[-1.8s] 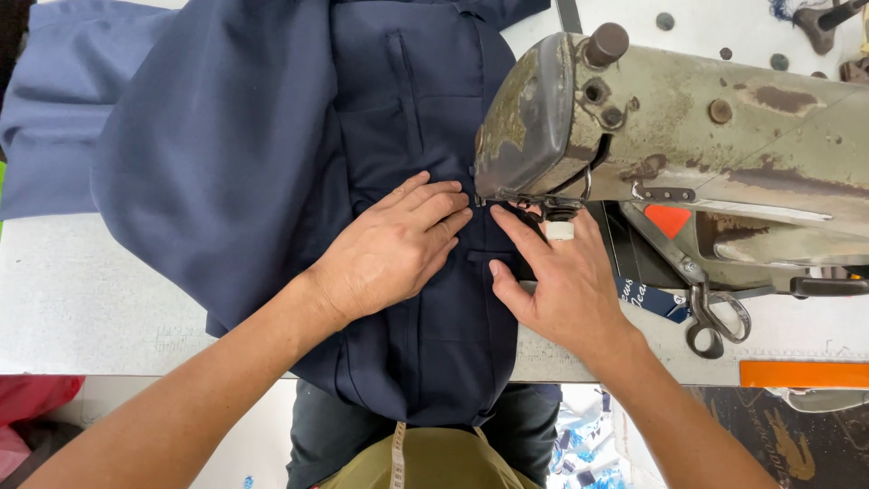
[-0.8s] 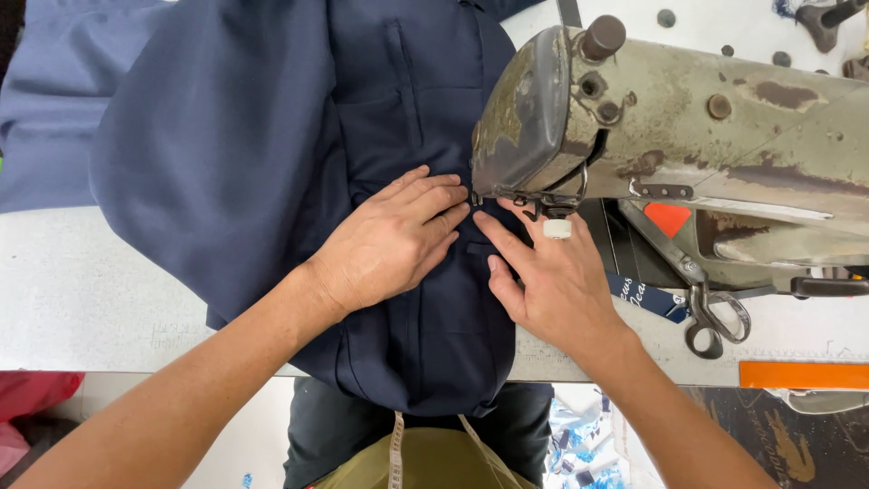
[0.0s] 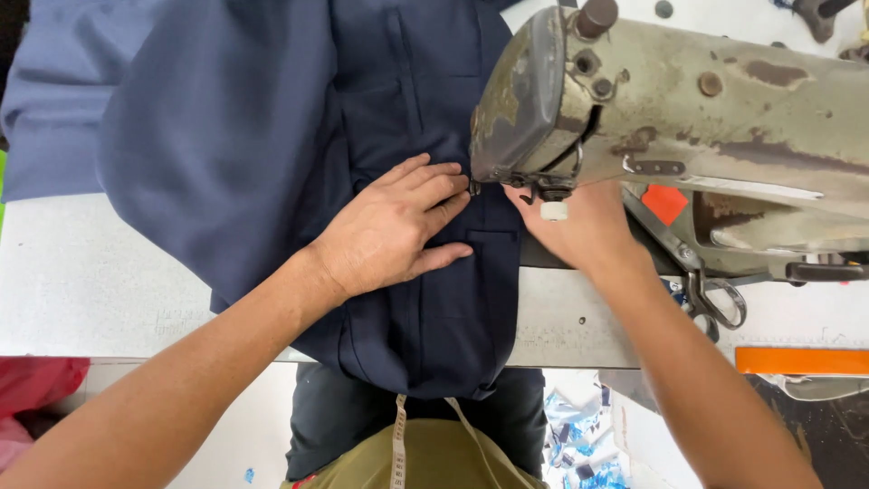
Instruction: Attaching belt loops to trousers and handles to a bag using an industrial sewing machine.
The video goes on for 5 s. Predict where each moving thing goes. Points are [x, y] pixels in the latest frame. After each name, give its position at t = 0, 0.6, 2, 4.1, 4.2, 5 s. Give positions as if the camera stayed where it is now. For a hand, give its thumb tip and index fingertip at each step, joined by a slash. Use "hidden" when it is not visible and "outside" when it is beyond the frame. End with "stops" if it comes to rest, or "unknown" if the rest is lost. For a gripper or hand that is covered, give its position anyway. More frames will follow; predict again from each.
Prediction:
navy blue trousers: [306, 163] [307, 159] [305, 152] [293, 152] [290, 151] [290, 160]
left hand: [471, 255]/[469, 197] [466, 248]/[468, 191] [465, 248]/[468, 192] [443, 233]/[456, 196] stops
right hand: [508, 178]/[518, 159] [770, 260]/[784, 243] [766, 280]/[765, 254] [754, 287]/[795, 261] [750, 282]/[779, 260] [846, 310]/[865, 280]

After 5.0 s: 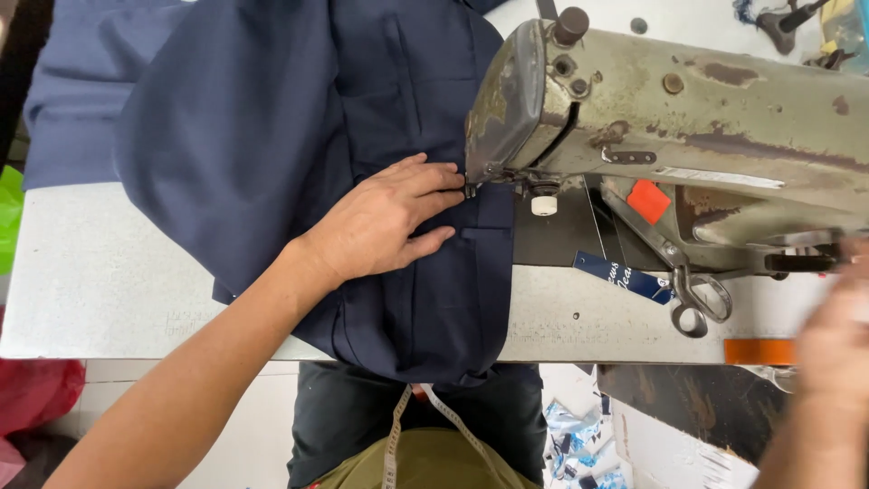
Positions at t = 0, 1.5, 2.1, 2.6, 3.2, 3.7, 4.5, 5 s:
navy blue trousers: [310, 160] [245, 151] [195, 201] [168, 223] [177, 218] [183, 221] [258, 203] [318, 186]
left hand: [451, 232]/[464, 194] [409, 136]/[393, 85] [337, 145]/[320, 137] [318, 172]/[303, 161] [334, 172]/[322, 156] [341, 183]/[337, 147] [432, 219]/[437, 168] [456, 225]/[412, 165]

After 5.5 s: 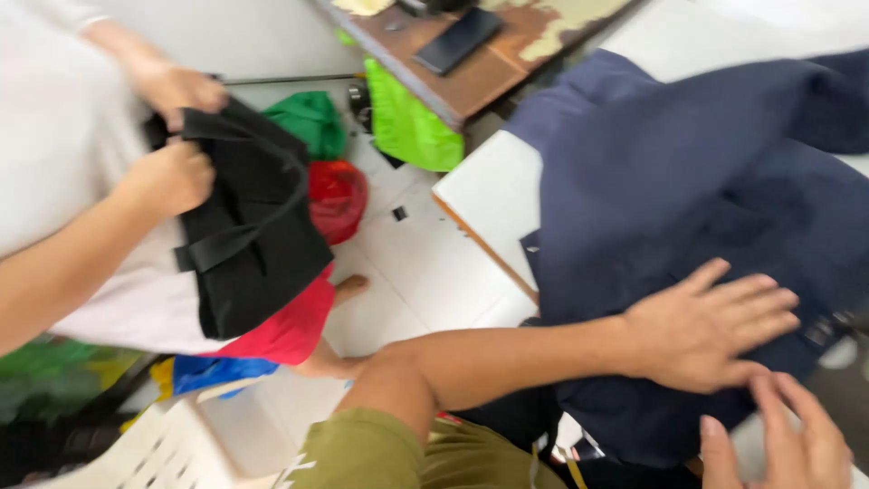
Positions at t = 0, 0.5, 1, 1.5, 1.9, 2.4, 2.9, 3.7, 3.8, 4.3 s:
navy blue trousers: [693, 238] [681, 222] [665, 231] [669, 236] [669, 236] [669, 236] [669, 236] [628, 232] [627, 233] [623, 222]
left hand: [762, 372]/[794, 319] [710, 275]/[710, 248] [772, 346]/[795, 284] [665, 381]/[686, 361] [504, 271]/[515, 240] [483, 265]/[471, 226] [316, 255]/[330, 234] [774, 358]/[810, 301] [776, 359]/[812, 302] [764, 334]/[767, 322]
right hand: [708, 430]/[740, 394] [688, 378]/[737, 355] [682, 398]/[737, 368] [717, 407]/[749, 388] [717, 410]/[749, 393] [719, 410]/[748, 392] [718, 411]/[749, 393] [822, 339]/[843, 330] [828, 339]/[844, 337] [842, 346]/[859, 356]

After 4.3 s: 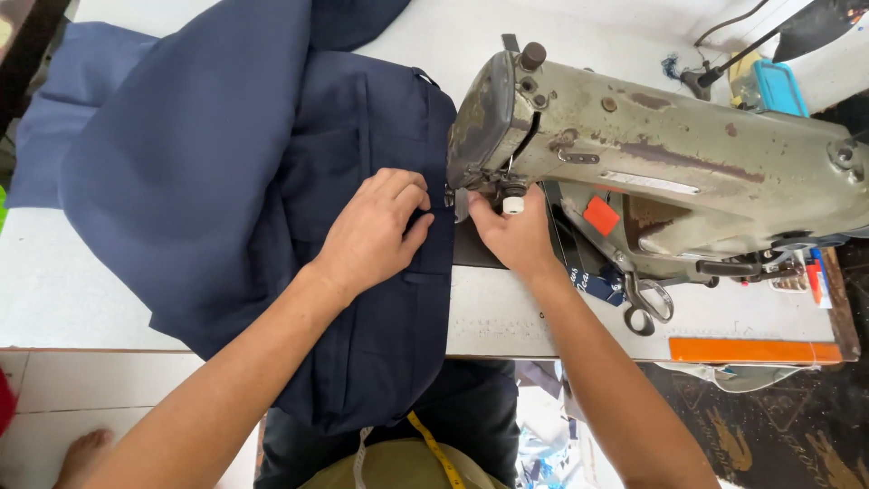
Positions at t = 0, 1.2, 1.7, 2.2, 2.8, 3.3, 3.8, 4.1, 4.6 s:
navy belt loop strip: hidden [458, 238] [447, 242] [436, 234] [453, 226] [461, 238] [441, 235] [442, 231] [450, 225]
left hand: [427, 221]/[422, 212] [454, 238]/[446, 218] [410, 219]/[411, 218] [417, 236]/[406, 226] [438, 231]/[441, 187] [435, 226]/[440, 185] [408, 207]/[413, 203] [418, 225]/[419, 224] [423, 236]/[419, 235]
right hand: [468, 195]/[479, 195] [475, 273]/[480, 229] [480, 248]/[469, 230] [443, 258]/[447, 222] [437, 276]/[435, 235] [477, 241]/[486, 224] [451, 268]/[441, 236] [464, 249]/[446, 238] [480, 226]/[474, 231]

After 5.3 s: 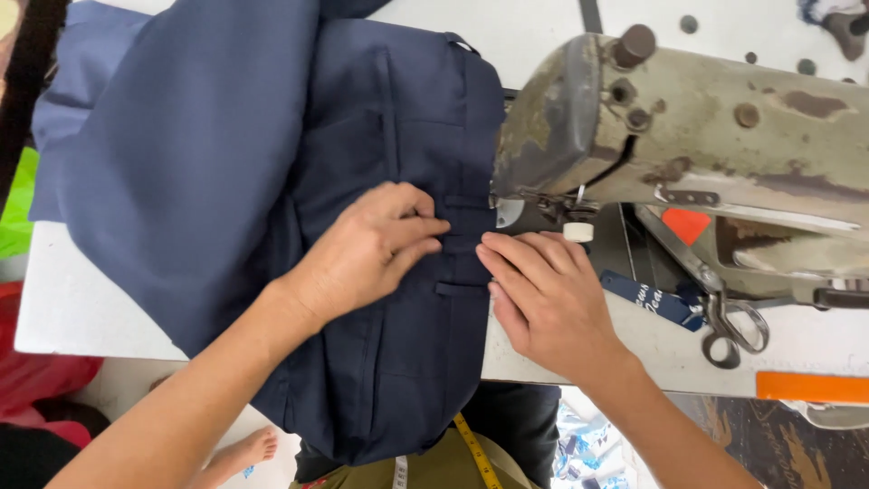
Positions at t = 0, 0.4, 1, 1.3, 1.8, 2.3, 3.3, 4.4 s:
navy blue trousers: [285, 211] [285, 211] [285, 211] [285, 211] [285, 211] [291, 207] [296, 182] [295, 177]
navy belt loop strip: [475, 243] [471, 242] [473, 242] [485, 245] [489, 248] [496, 243] [513, 211] [525, 208]
left hand: [440, 237]/[441, 229] [410, 234]/[412, 212] [454, 240]/[449, 241] [453, 240]/[445, 244] [450, 241]/[443, 244] [475, 263]/[480, 251] [470, 251]/[484, 214] [470, 246]/[490, 207]
right hand: [493, 280]/[480, 252] [495, 281]/[477, 249] [498, 279]/[479, 251] [517, 255]/[505, 248] [531, 254]/[513, 250] [504, 283]/[490, 253] [513, 197]/[524, 179] [804, 302]/[822, 284]

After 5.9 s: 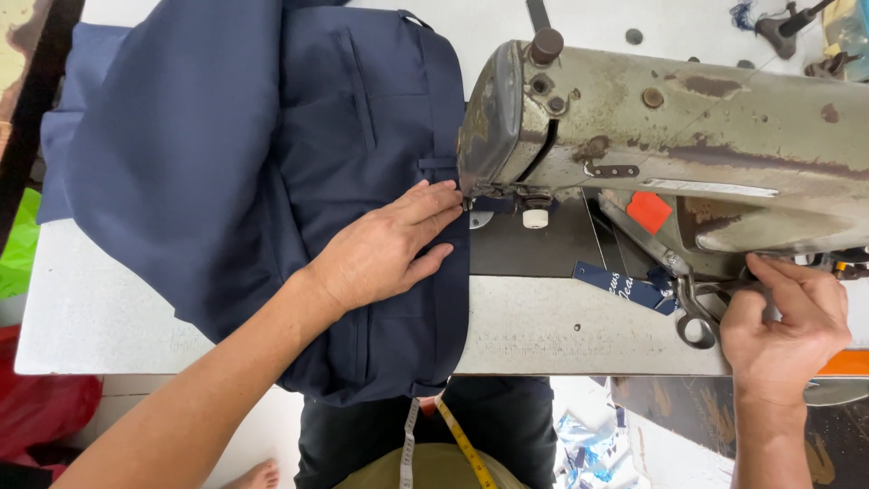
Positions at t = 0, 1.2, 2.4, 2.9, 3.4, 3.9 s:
navy blue trousers: [278, 183] [278, 170] [275, 173] [273, 159] [197, 200] [171, 228]
navy belt loop strip: [496, 205] [495, 195] [499, 197] [462, 105] [421, 159] [410, 188]
left hand: [450, 244]/[463, 201] [449, 234]/[461, 191] [453, 235]/[460, 199] [464, 119]/[454, 83] [352, 103]/[340, 107] [355, 133]/[332, 129]

